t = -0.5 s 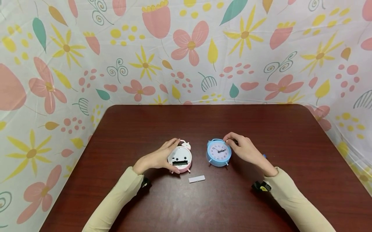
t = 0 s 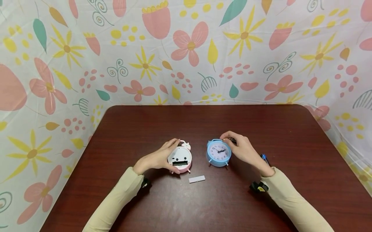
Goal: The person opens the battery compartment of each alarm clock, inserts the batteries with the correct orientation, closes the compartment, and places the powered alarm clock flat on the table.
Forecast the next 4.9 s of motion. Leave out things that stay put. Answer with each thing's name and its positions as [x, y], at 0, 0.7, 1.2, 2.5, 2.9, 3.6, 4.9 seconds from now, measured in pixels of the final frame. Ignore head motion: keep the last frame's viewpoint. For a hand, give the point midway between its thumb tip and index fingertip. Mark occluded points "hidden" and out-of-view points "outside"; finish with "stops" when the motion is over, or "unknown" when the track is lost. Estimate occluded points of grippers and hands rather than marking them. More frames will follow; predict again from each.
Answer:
black and gold battery: [231, 140] [222, 142] [214, 147] [203, 152] [199, 153] [191, 156] [178, 164]
right hand: [229, 140] [222, 143] [215, 147] [204, 154] [200, 153] [196, 155] [189, 163]

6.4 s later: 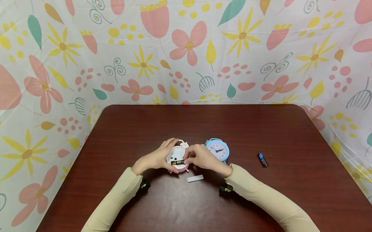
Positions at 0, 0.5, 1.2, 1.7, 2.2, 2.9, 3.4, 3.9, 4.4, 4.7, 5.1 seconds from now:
white battery cover: [195, 178] [195, 178] [195, 178] [195, 178] [195, 178] [195, 178] [195, 178] [195, 178] [193, 179] [189, 177] [181, 165]
right hand: [191, 161] [191, 159] [191, 159] [191, 159] [191, 158] [191, 160] [194, 162] [202, 181] [203, 180] [198, 175] [190, 166]

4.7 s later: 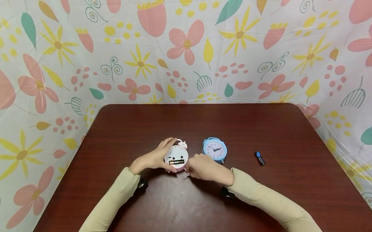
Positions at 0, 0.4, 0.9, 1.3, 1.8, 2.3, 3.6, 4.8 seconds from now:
white battery cover: [187, 176] [179, 165] [176, 164] [174, 163] [173, 163] [173, 163] [176, 164] [181, 165]
right hand: [196, 174] [188, 165] [184, 165] [184, 164] [185, 164] [183, 163] [183, 164] [183, 154]

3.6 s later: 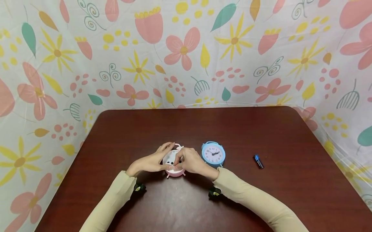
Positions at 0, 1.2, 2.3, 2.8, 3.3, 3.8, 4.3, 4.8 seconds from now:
pink alarm clock: [174, 161] [175, 162] [176, 162] [176, 159] [176, 156] [176, 152] stops
left hand: [180, 155] [181, 156] [180, 158] [180, 154] [181, 152] [181, 148] stops
right hand: [181, 167] [181, 158] [183, 162] [182, 158] [184, 155] [193, 144] [186, 151] [186, 150]

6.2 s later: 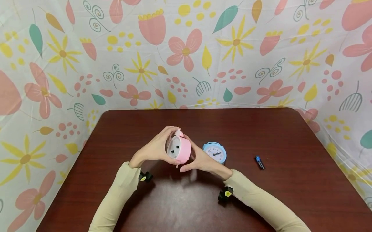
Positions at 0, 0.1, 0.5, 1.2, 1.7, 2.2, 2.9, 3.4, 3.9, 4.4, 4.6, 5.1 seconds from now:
pink alarm clock: [178, 149] [178, 149] [179, 147] [178, 146] [178, 147] [178, 147] [177, 149] [175, 151] [174, 153] [174, 157] stops
left hand: [186, 146] [185, 146] [183, 144] [181, 144] [180, 146] [180, 143] [182, 150] [180, 151] [179, 155] [179, 159] stops
right hand: [187, 151] [185, 154] [182, 154] [184, 148] [185, 149] [185, 150] [183, 151] [183, 152] [182, 156] [183, 160] stops

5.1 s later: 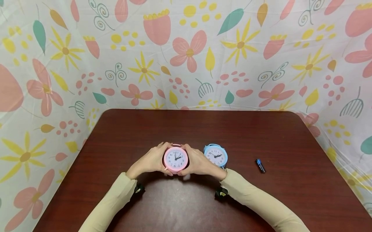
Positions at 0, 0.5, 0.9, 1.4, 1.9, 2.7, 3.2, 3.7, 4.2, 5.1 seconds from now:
left hand: [180, 161] [180, 162] [180, 162] [180, 163] [179, 164] [174, 158] [179, 153] [194, 152] [206, 150] [218, 156]
right hand: [184, 161] [184, 162] [184, 162] [184, 163] [183, 162] [190, 152] [199, 151] [215, 144] [223, 144] [223, 156]

